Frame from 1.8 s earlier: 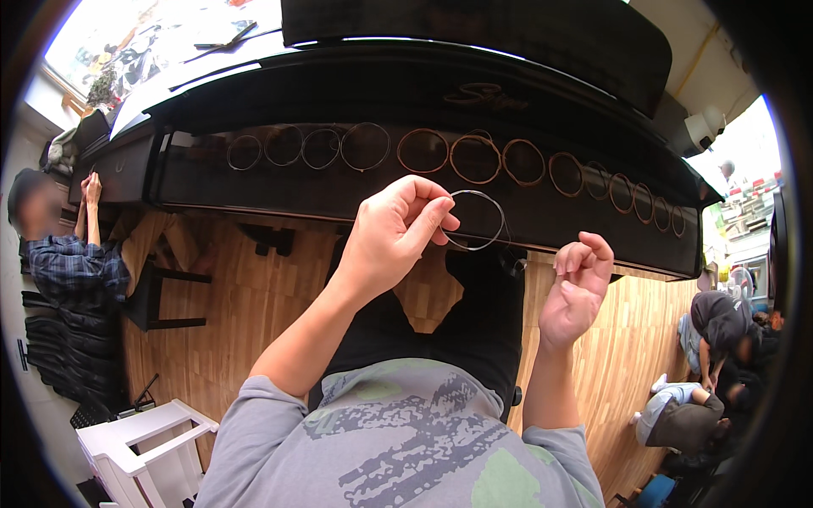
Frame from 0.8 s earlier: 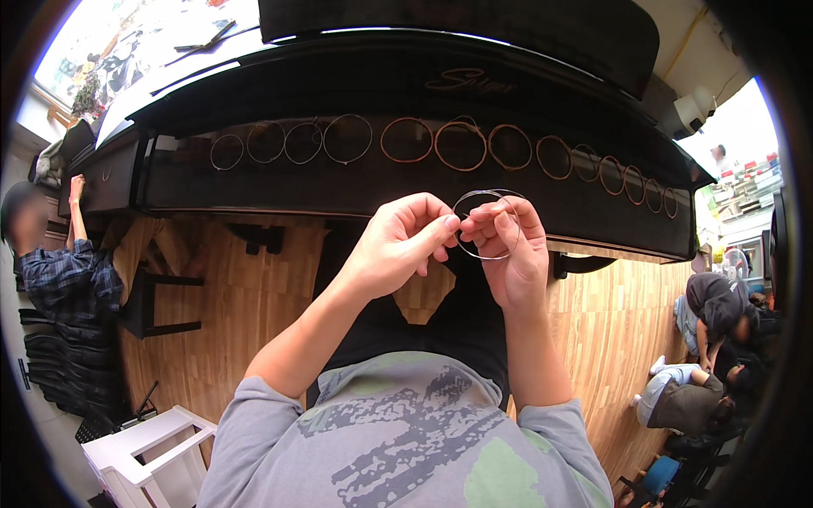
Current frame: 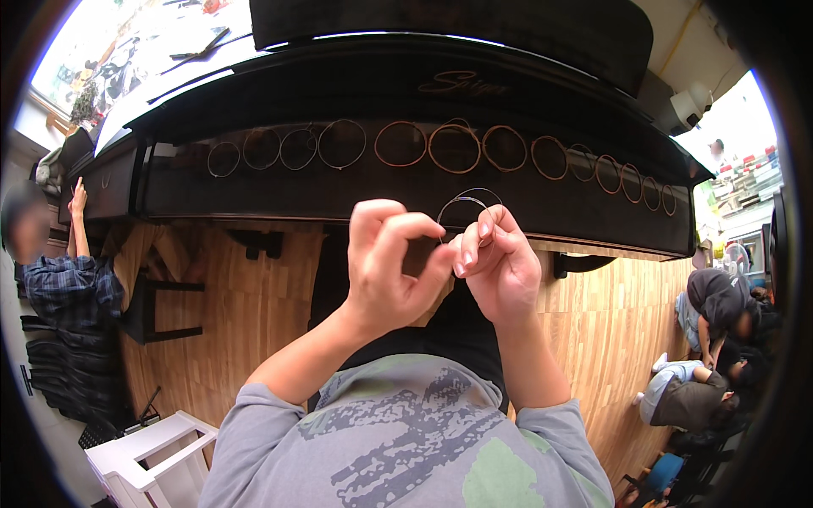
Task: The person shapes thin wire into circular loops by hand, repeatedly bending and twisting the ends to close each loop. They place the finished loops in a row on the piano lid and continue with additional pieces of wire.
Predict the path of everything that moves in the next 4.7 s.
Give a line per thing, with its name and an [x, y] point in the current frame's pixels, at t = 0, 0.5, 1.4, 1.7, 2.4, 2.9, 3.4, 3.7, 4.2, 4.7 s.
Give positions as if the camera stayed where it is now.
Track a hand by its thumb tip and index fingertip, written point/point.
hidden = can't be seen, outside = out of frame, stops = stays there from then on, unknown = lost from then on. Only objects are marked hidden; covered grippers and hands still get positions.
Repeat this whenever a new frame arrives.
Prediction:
thin silver wire coil: [467, 224] [457, 216] [461, 222] [467, 217] [456, 212] [456, 217] [477, 216] [471, 217] [441, 235] [420, 255]
left hand: [454, 248]/[435, 224] [455, 249]/[452, 234] [424, 248]/[438, 246] [425, 241]/[439, 246] [423, 232]/[415, 228] [436, 226]/[408, 237] [459, 265]/[443, 266] [457, 273]/[447, 256] [451, 261]/[430, 245] [438, 264]/[424, 247]
right hand: [500, 227]/[490, 232] [478, 234]/[466, 233] [461, 243]/[470, 224] [461, 234]/[467, 224] [458, 234]/[464, 229] [447, 242]/[454, 237] [459, 228]/[462, 220] [452, 239]/[455, 227] [421, 278]/[434, 253] [465, 279]/[456, 271]

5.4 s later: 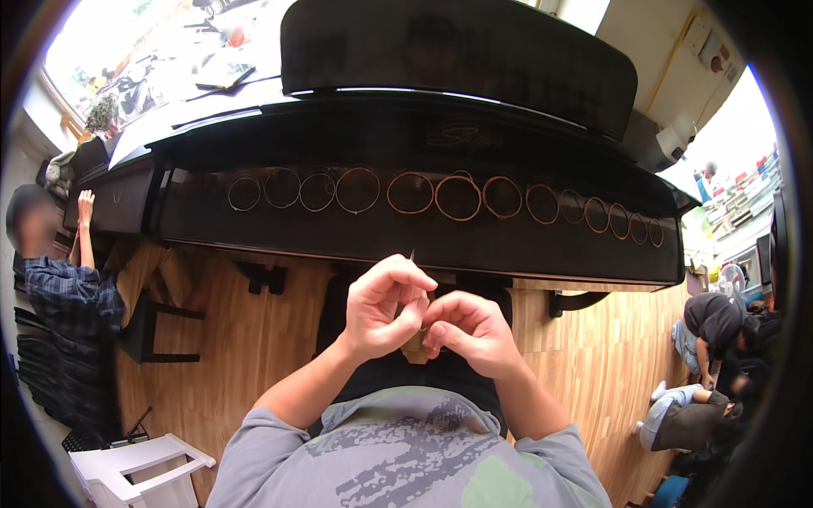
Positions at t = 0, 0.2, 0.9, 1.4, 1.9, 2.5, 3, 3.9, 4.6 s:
thin silver wire coil: [419, 300] [422, 302] [430, 294] [430, 295] [435, 292] [436, 247] [442, 273] [447, 298] [440, 303]
left hand: [421, 299]/[427, 284] [415, 305]/[412, 270] [423, 294]/[427, 282] [420, 292]/[418, 288] [422, 291]/[424, 285] [427, 266]/[430, 243] [437, 257]/[446, 247] [436, 303]/[438, 296] [441, 313]/[445, 300]
right hand: [438, 329]/[429, 316] [429, 328]/[425, 316] [432, 301]/[431, 293] [437, 301]/[439, 277] [447, 294]/[441, 283] [467, 275]/[459, 270] [468, 274]/[462, 267] [459, 291]/[465, 289] [453, 305]/[442, 294]

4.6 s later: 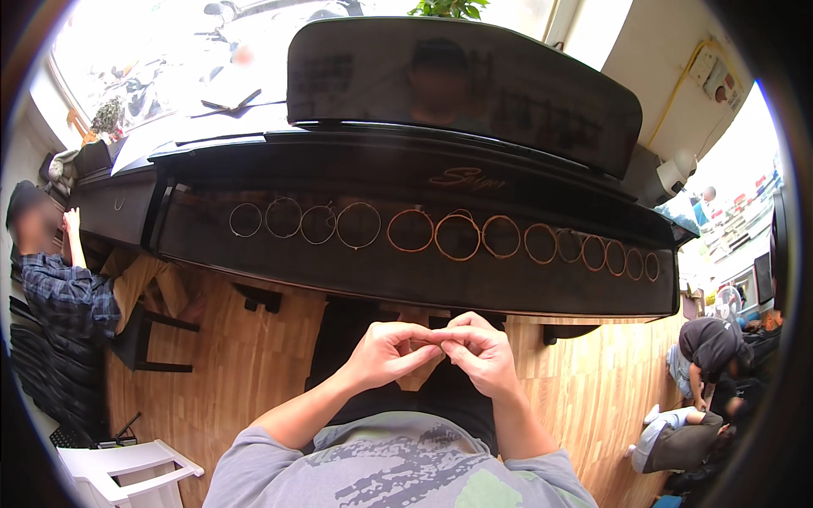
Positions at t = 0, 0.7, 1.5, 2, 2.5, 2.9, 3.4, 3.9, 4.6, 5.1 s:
thin silver wire coil: [434, 342] [444, 337] [431, 332] [431, 343] [432, 341] [430, 340] [430, 345] [441, 334] [447, 333] [449, 329]
left hand: [435, 351]/[439, 339] [431, 342]/[437, 331] [422, 316]/[434, 312] [433, 331]/[446, 316] [425, 338]/[436, 322] [422, 331]/[429, 317] [422, 333]/[425, 330] [428, 321]/[435, 322] [436, 317]/[442, 311] [442, 314]/[453, 316]
right hand: [446, 345]/[436, 334] [460, 332]/[454, 322] [437, 344]/[435, 330] [440, 346]/[437, 334] [445, 344]/[443, 332] [449, 339]/[443, 321] [447, 334]/[442, 328] [470, 314]/[460, 316] [458, 315]/[447, 320] [457, 316]/[439, 322]

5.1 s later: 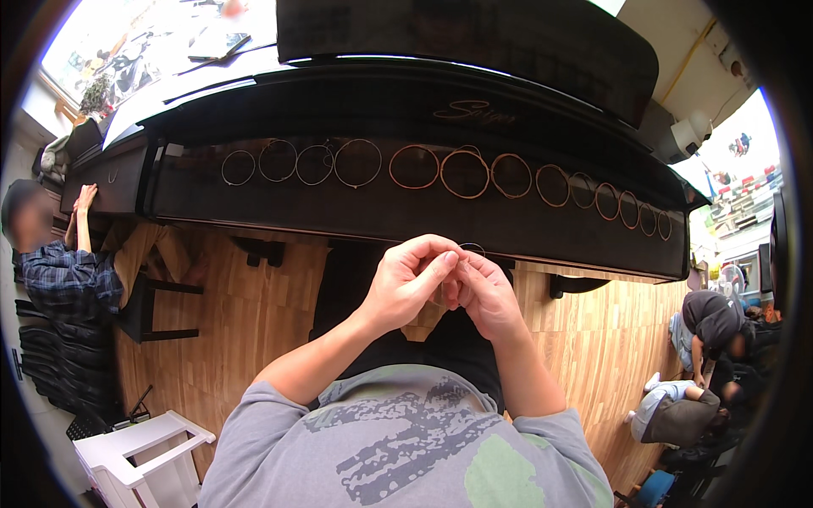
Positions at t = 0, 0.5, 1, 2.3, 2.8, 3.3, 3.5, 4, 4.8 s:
thin silver wire coil: [459, 272] [452, 274] [455, 277] [443, 278] [449, 277] [445, 277] [446, 275] [445, 288] [441, 286]
left hand: [451, 254]/[464, 257] [442, 258]/[446, 250] [446, 274]/[449, 268] [439, 275]/[453, 256] [439, 278]/[445, 268] [435, 278]/[434, 270] [435, 273]/[429, 269] [434, 275]/[425, 275] [431, 281]/[426, 284]
right hand: [467, 258]/[448, 264] [451, 269]/[456, 260] [470, 270]/[462, 262] [463, 279]/[459, 264] [459, 286]/[453, 265] [451, 284]/[451, 260] [446, 284]/[445, 264] [454, 279]/[449, 267] [448, 287]/[442, 275]

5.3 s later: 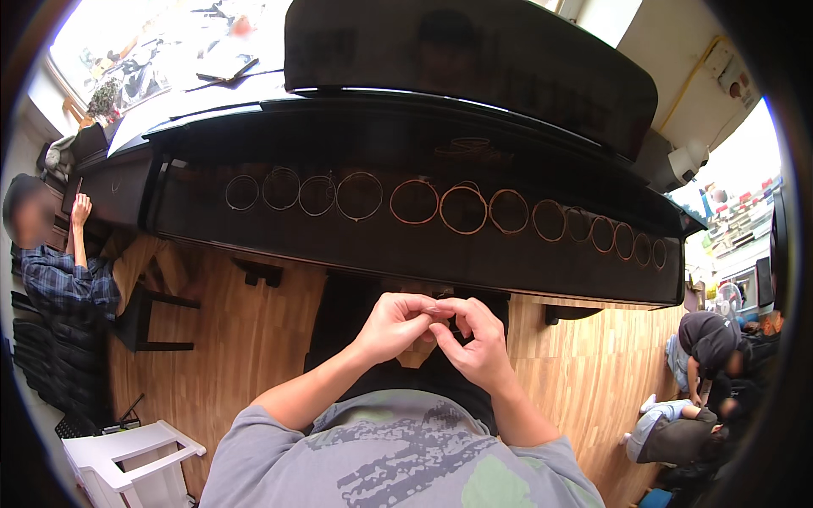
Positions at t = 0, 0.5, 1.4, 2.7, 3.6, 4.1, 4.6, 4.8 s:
thin silver wire coil: [441, 320] [446, 303] [461, 276] [454, 293] [471, 290] [478, 286] [460, 293] [459, 289]
left hand: [432, 315]/[448, 311] [435, 319]/[447, 284] [432, 269]/[430, 239] [445, 299]/[447, 292] [410, 282]/[422, 274] [408, 293]/[419, 282] [446, 318]/[451, 317] [461, 306]/[462, 297]
right hand: [439, 325]/[440, 306] [461, 310]/[461, 304] [491, 271]/[481, 267] [474, 277]/[466, 277] [492, 273]/[484, 274] [496, 271]/[491, 268] [485, 279]/[486, 273] [484, 283]/[484, 278]

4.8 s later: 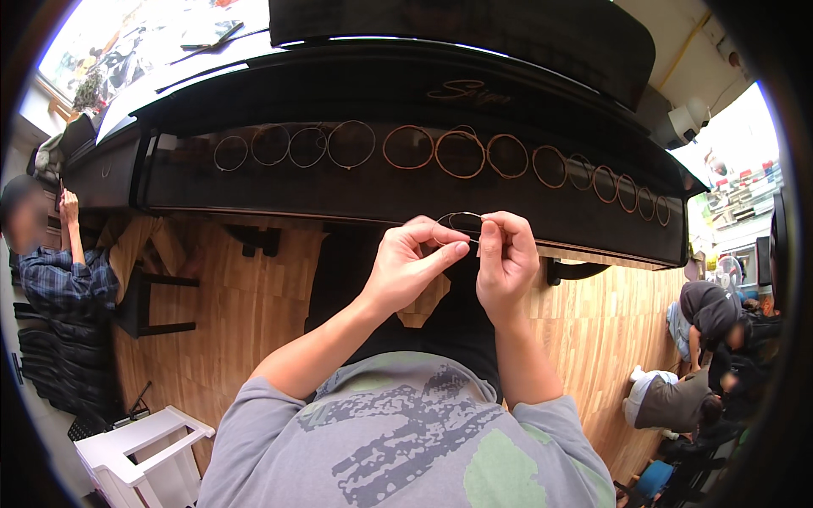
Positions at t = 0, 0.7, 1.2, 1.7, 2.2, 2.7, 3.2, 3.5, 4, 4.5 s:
thin silver wire coil: [460, 232] [452, 244] [451, 251] [455, 269] [457, 271] [457, 270] [457, 269] [456, 270] stops
left hand: [462, 250]/[464, 242] [443, 241]/[453, 223] [431, 263]/[441, 240] [444, 252]/[458, 246] [454, 261]/[452, 258] [452, 263]/[450, 262] [455, 271]/[453, 264] [453, 271]/[452, 267] [447, 271]/[440, 272] [439, 272]/[436, 274]
right hand: [486, 224]/[486, 219] [440, 244]/[457, 228] [443, 254]/[455, 235] [462, 284]/[475, 262] [466, 279]/[481, 261] [466, 276]/[490, 262] [471, 275]/[493, 264] [464, 278]/[483, 268] [458, 278]/[476, 267] [458, 278]/[473, 270]

